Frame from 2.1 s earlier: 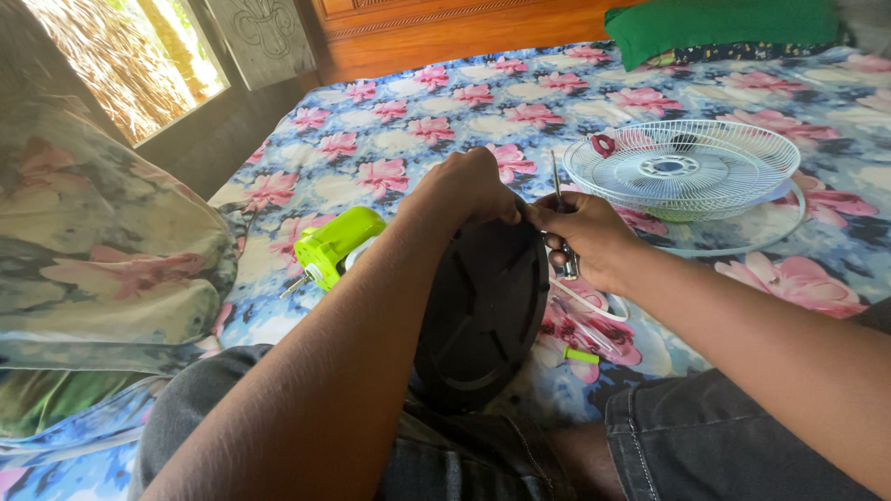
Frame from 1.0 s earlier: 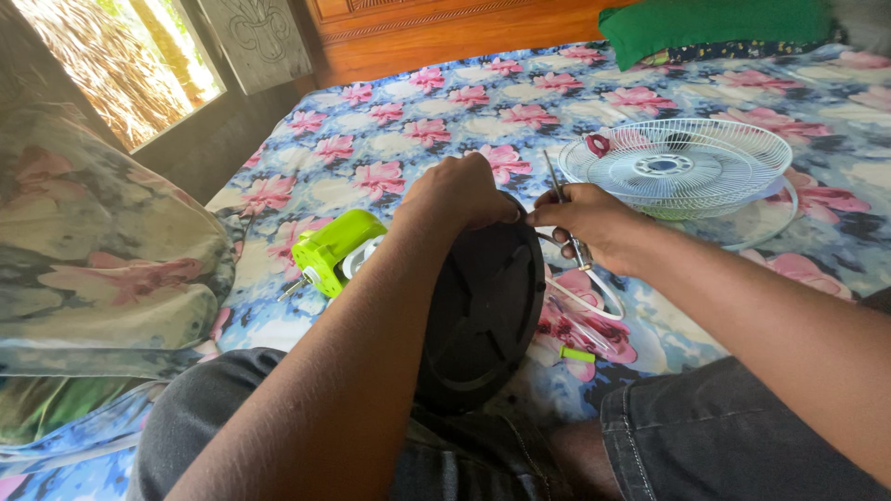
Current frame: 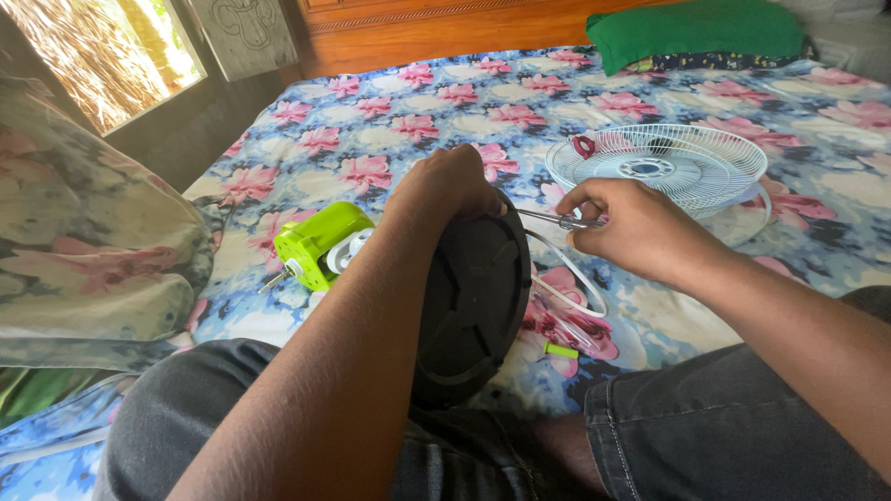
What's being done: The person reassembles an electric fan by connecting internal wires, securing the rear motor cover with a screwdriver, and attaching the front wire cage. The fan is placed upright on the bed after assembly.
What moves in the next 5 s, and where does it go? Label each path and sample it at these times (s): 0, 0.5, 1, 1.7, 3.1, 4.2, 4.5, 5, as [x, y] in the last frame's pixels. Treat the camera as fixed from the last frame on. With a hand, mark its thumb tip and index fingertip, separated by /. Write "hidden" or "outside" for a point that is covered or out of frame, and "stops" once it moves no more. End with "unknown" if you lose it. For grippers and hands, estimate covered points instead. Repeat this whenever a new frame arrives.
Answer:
green and grey table fan body with black-bottomed base: [468, 298] [471, 296] [469, 296] [457, 304] stops
slim metal tester screwdriver: [574, 223] [575, 225] [568, 220] [579, 215] [561, 223] [570, 230] [546, 221] [537, 215]
left hand: [502, 214]/[475, 182] [500, 215]/[475, 184] [498, 216]/[473, 182] [506, 219]/[509, 209] [499, 220]/[503, 212] [493, 217]/[500, 205] stops
right hand: [564, 239]/[558, 213] [578, 213]/[576, 231] [551, 231]/[545, 218] [569, 238]/[564, 216] [565, 236]/[558, 234] [547, 214]/[542, 231] [550, 228]/[550, 243] [541, 224]/[532, 238]

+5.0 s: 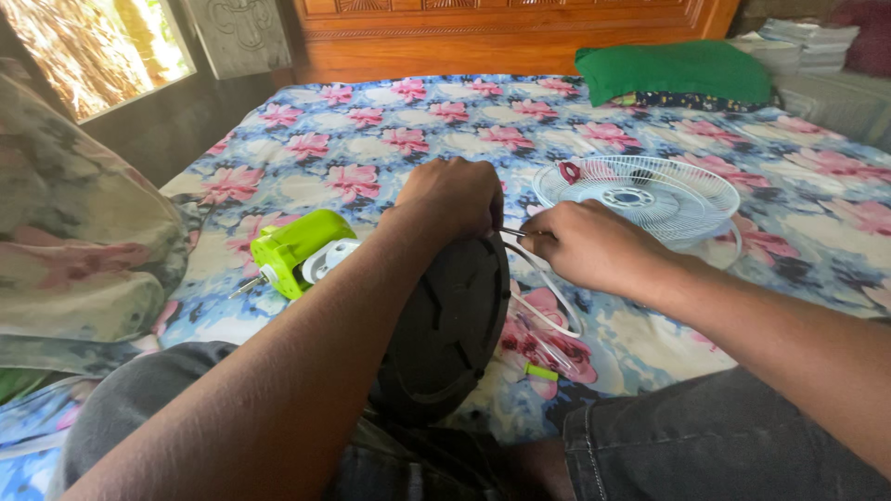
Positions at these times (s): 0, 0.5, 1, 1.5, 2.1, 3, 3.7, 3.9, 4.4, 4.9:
green and grey table fan body with black-bottomed base: [445, 320] [446, 317] [447, 321] [446, 319] [435, 315] [432, 303] [426, 303] [425, 307] [432, 318] [432, 320]
slim metal tester screwdriver: [529, 235] [591, 272] [735, 315] [744, 327] [671, 298] [528, 220] [505, 208] [508, 208] [509, 213] [543, 234]
left hand: [481, 232]/[491, 227] [486, 219]/[501, 202] [493, 241]/[469, 209] [476, 245]/[454, 211] [446, 243]/[418, 204] [412, 291]/[355, 239] [409, 297]/[354, 241] [412, 269]/[368, 247] [477, 214]/[444, 204] [474, 214]/[435, 191]
right hand: [532, 244]/[523, 257] [558, 253]/[567, 263] [704, 298]/[716, 293] [694, 306]/[699, 300] [647, 315]/[648, 306] [495, 221]/[489, 214] [472, 214]/[471, 206] [469, 211]/[467, 192] [482, 219]/[480, 211] [541, 245]/[531, 232]

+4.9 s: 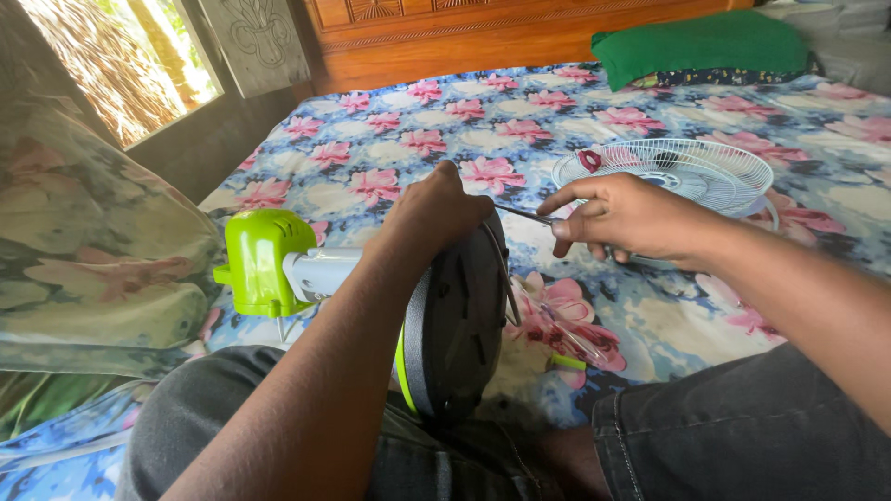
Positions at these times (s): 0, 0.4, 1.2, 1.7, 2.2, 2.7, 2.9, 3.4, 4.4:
left hand: [485, 206]/[447, 186] [486, 208]/[447, 187] [479, 245]/[458, 190] [474, 241]/[457, 191] [472, 241]/[456, 192] [471, 242]/[453, 192] [469, 241]/[451, 192] [473, 244]/[451, 191] [478, 245]/[453, 195]
right hand: [552, 232]/[543, 220] [549, 229]/[535, 217] [550, 235]/[533, 216] [550, 210]/[537, 218] [555, 206]/[545, 219] [536, 229]/[534, 215] [547, 212]/[551, 228] [540, 226]/[532, 206] [522, 215]/[516, 236]

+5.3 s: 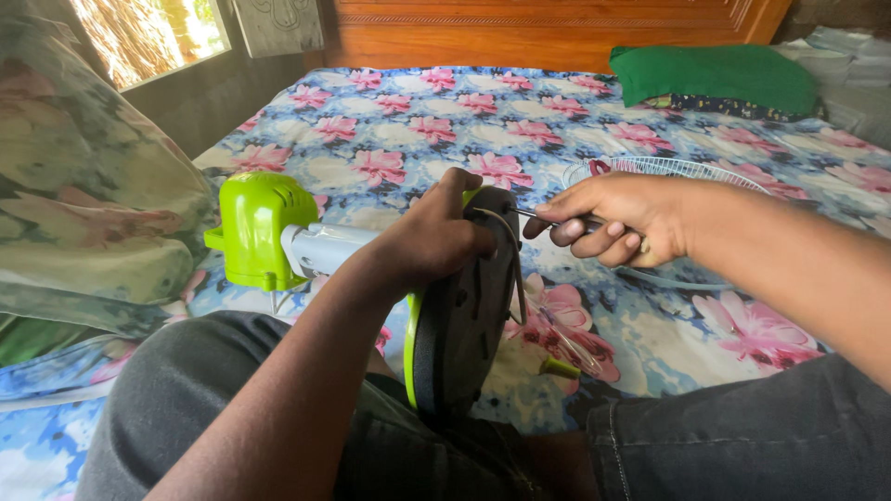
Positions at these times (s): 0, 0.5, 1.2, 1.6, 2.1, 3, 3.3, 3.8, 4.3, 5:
green and grey table fan body with black-bottomed base: [457, 303] [461, 304] [452, 294] [445, 287] [484, 253] [450, 287] [466, 289] stops
slim metal tester screwdriver: [579, 221] [585, 242] [547, 230] [553, 218] [594, 183] [786, 300] [735, 296] [635, 221] [577, 211] [584, 259]
left hand: [495, 241]/[476, 187] [498, 241]/[477, 186] [327, 196]/[291, 204] [358, 218]/[356, 240] [391, 199]/[417, 203] [358, 208]/[346, 220] [402, 162]/[406, 171] [504, 215]/[472, 192] [499, 217]/[463, 194] [500, 219]/[466, 198]
right hand: [538, 211]/[530, 239] [541, 221]/[571, 242] [524, 233]/[510, 207] [537, 236]/[518, 194] [563, 197]/[559, 150] [736, 310]/[733, 311] [740, 330]/[737, 330] [581, 224]/[578, 220] [524, 216]/[526, 214] [566, 243]/[544, 221]

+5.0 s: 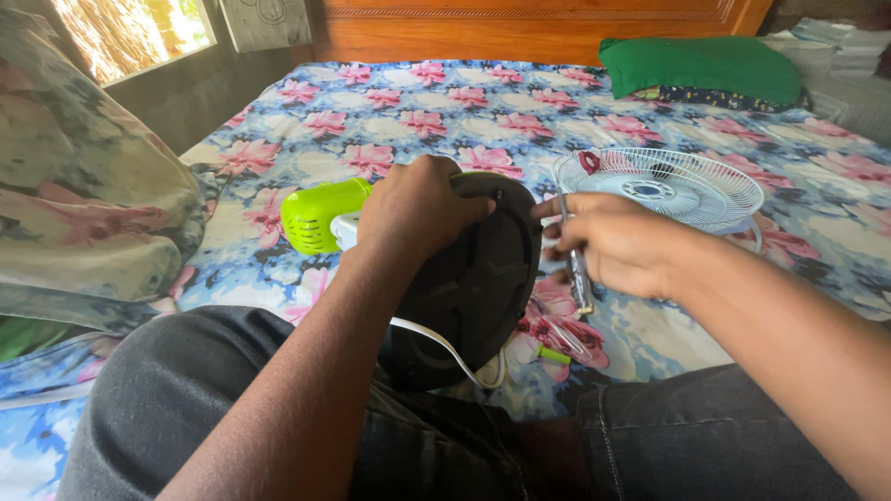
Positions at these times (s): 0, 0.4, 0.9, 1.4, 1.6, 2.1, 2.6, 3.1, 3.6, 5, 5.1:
slim metal tester screwdriver: [572, 250] [562, 238] [571, 243] [554, 233] [557, 243] [549, 251] [537, 232] [541, 228] [536, 221] [682, 282] [670, 281]
left hand: [490, 211]/[456, 190] [490, 211]/[457, 187] [493, 212]/[458, 185] [507, 212]/[513, 186] [497, 211]/[506, 196] [489, 207]/[502, 196] [497, 214]/[505, 192] [490, 202]/[502, 187] [488, 200]/[503, 190] [497, 199]/[469, 173] [495, 199]/[469, 173]
right hand: [554, 235]/[533, 213] [554, 228]/[528, 224] [546, 225]/[544, 221] [560, 205]/[549, 227] [565, 206]/[551, 229] [573, 227]/[558, 243] [546, 207]/[545, 225] [558, 217]/[530, 228] [556, 231]/[555, 226] [678, 299]/[676, 289] [663, 295]/[671, 291]

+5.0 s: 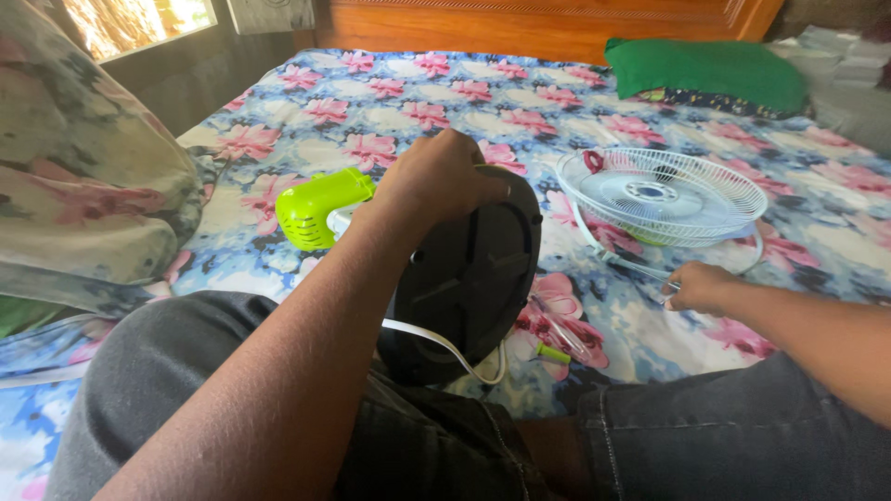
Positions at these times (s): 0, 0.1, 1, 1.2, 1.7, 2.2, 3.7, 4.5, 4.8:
green and grey table fan body with black-bottomed base: [459, 273] [457, 273] [459, 269] [459, 269] [454, 272] [449, 271] [442, 188] [450, 259] [448, 247]
slim metal tester screwdriver: [679, 287] [668, 285] [713, 272] [724, 290] [691, 282] [697, 260] [605, 360] [605, 360] hidden
left hand: [503, 194]/[475, 167] [501, 194]/[475, 167] [501, 189]/[473, 168] [502, 187]/[473, 168] [502, 166]/[469, 170] [388, 221]/[380, 254] [297, 39]/[356, 65] [444, 155]/[451, 149] [421, 116]/[452, 133]
right hand: [673, 303]/[672, 294] [659, 299]/[667, 295] [693, 284]/[688, 274] [692, 300]/[690, 292] [675, 299]/[670, 294] [656, 260]/[656, 271] [464, 231]/[461, 250] [552, 279]/[534, 287] [546, 281]/[528, 284]

